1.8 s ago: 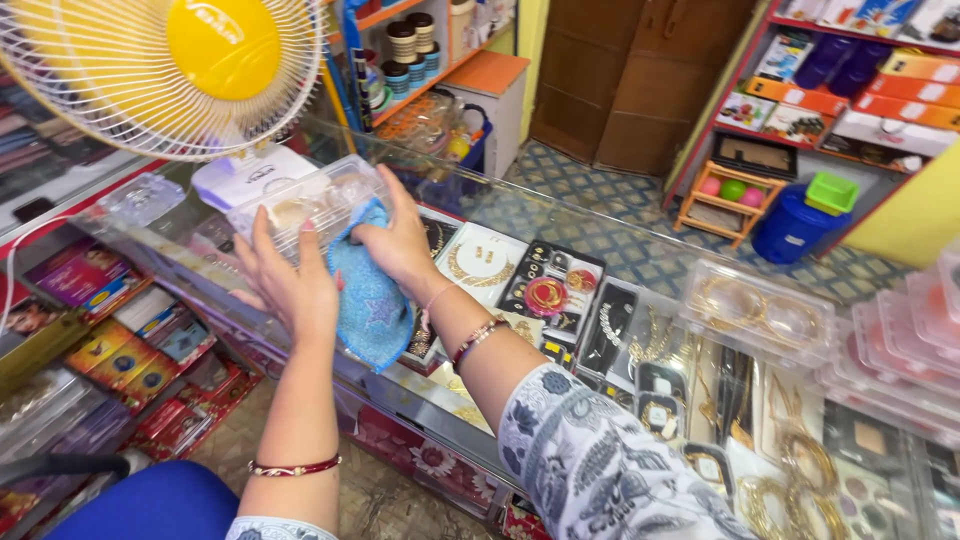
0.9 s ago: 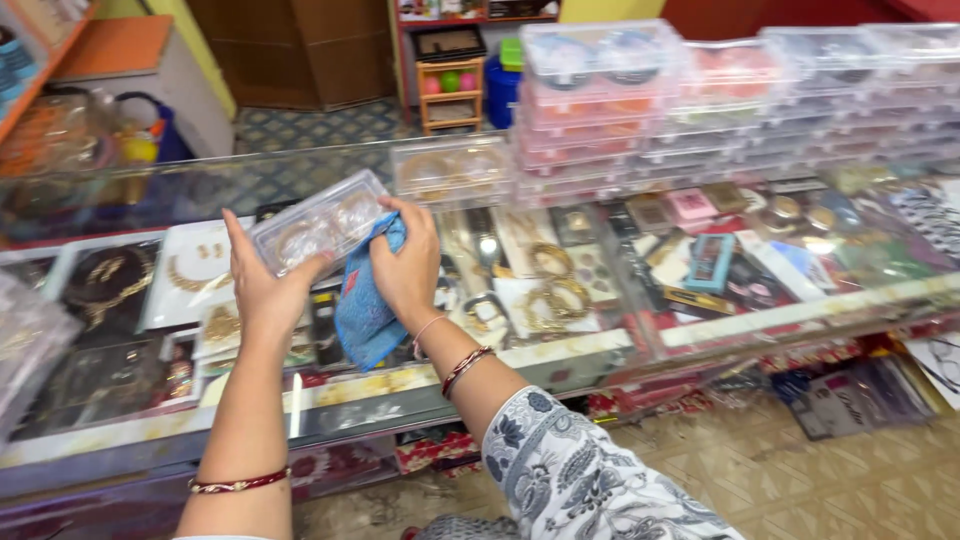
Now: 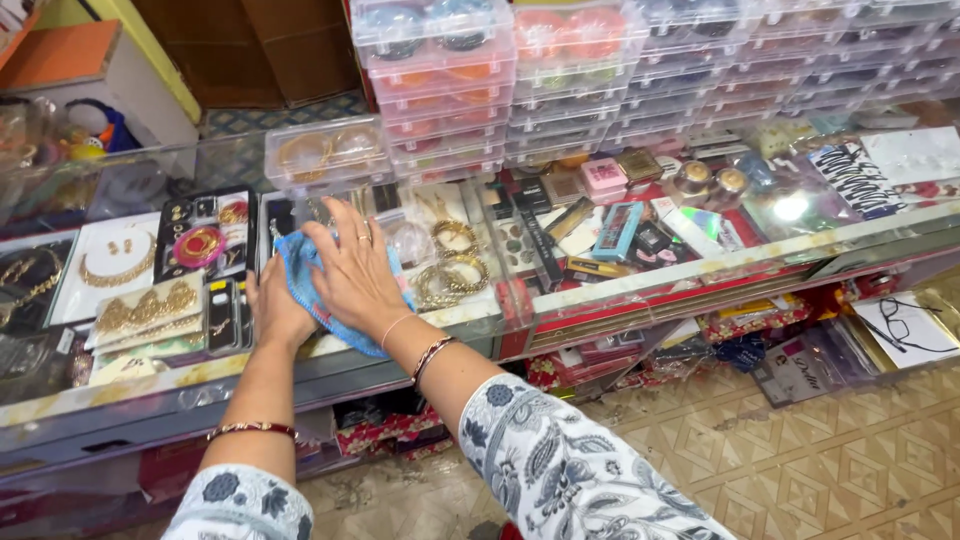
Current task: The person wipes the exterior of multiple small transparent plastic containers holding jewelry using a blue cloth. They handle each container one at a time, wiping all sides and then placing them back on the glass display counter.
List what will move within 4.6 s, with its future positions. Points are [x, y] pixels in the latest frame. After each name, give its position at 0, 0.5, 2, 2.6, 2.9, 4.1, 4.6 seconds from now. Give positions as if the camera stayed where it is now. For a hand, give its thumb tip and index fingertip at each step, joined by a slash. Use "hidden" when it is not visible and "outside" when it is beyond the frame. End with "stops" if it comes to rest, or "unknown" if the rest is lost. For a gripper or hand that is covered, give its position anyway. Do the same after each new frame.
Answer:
blue cleaning cloth: [322, 288] [342, 264] [336, 245] [344, 247] [403, 259] [391, 263] [397, 256]
clear plastic box with silvery bangles: [357, 255] [374, 241] [379, 236] [382, 240] [380, 248] [368, 242] [365, 242]
left hand: [326, 280]/[295, 242] [345, 283]/[305, 224] [335, 275]/[309, 223] [346, 275]/[308, 221] [369, 287]/[308, 226] [360, 281]/[299, 219] [348, 262]/[301, 225]
right hand: [314, 268]/[308, 227] [318, 236]/[341, 224] [320, 249]/[319, 216] [319, 240]/[327, 206] [386, 217]/[401, 191] [373, 215]/[386, 201] [384, 212]/[395, 195]

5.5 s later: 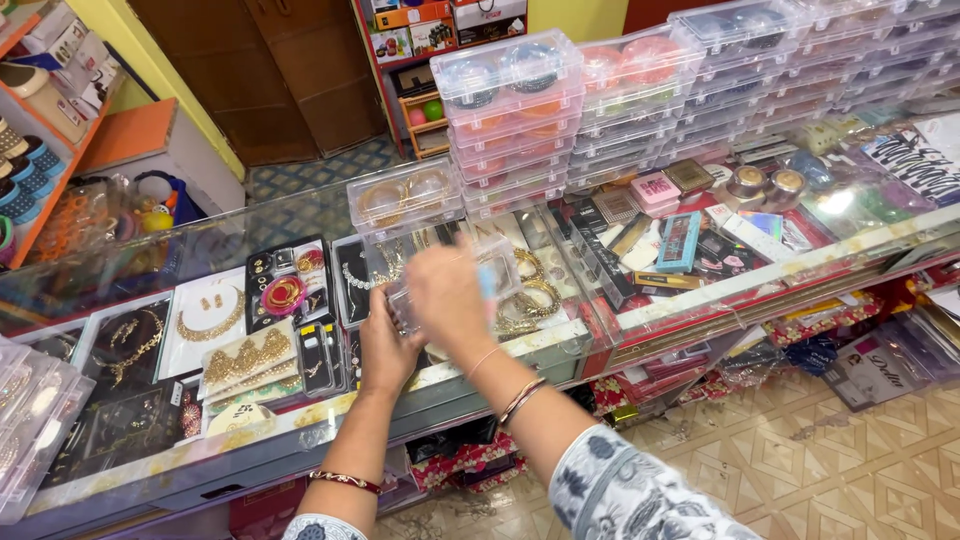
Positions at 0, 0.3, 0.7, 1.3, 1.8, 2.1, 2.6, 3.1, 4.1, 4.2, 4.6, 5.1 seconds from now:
blue cleaning cloth: [477, 282] [466, 306] [479, 305] [455, 300] [477, 292] [452, 304] [503, 289] [516, 327] [511, 342] [518, 328] [486, 324] [442, 280]
clear plastic box with silvery bangles: [453, 285] [445, 291] [439, 285] [466, 287] [458, 288] [459, 284] [466, 284] [459, 283] [463, 270] [442, 263] [395, 254] [377, 197]
left hand: [430, 317]/[399, 287] [439, 323]/[398, 292] [436, 313]/[399, 281] [435, 321]/[385, 261] [446, 335]/[376, 267] [440, 329]/[375, 266] [455, 328]/[384, 266] [447, 333]/[394, 277] [481, 296]/[400, 217] [452, 278]/[383, 226] [342, 262]/[332, 269] [336, 220]/[329, 229]
right hand: [409, 271]/[413, 273] [435, 259]/[438, 260] [471, 256]/[478, 245] [409, 288]/[412, 251] [444, 269]/[448, 264] [420, 281]/[418, 264] [498, 253]/[510, 251] [519, 282]/[530, 280] [507, 296]/[497, 300] [528, 272]/[517, 280] [458, 267]/[463, 232] [439, 213]/[448, 192]

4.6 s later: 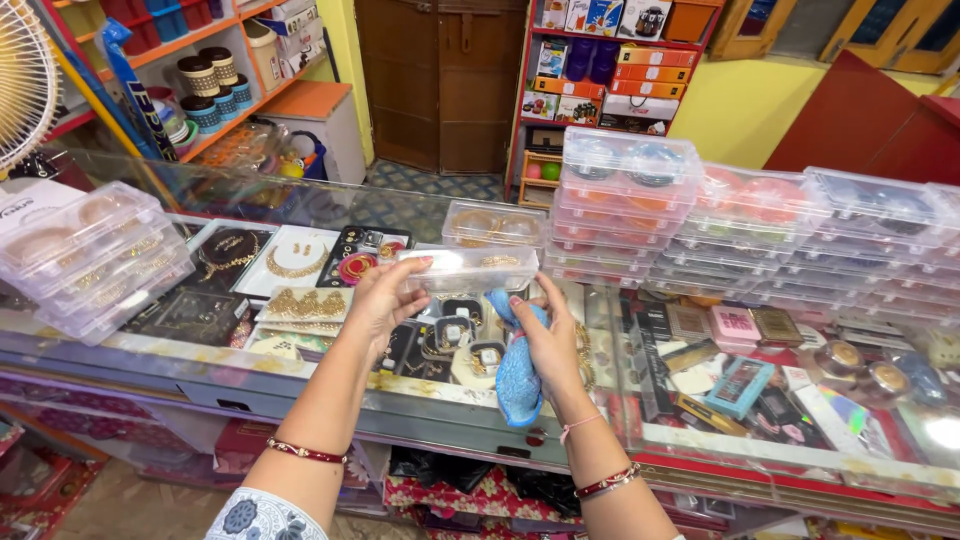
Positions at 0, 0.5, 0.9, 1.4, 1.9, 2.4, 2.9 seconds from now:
blue cleaning cloth: [519, 364] [496, 311] [493, 310] [497, 315] [471, 305] [302, 295] [188, 299]
clear plastic box with silvery bangles: [466, 270] [471, 218] [489, 214] [496, 210] stops
left hand: [421, 260]/[409, 263] [429, 224]/[420, 229] [456, 212]/[456, 237] [457, 214]/[455, 213] [443, 206]/[429, 205] [258, 211]/[232, 185] [107, 245]/outside
right hand: [515, 304]/[531, 276] [517, 251]/[533, 236] [512, 255]/[544, 226] [508, 263]/[536, 218] [477, 249]/[499, 209] [276, 241]/[277, 211] [154, 241]/[162, 177]

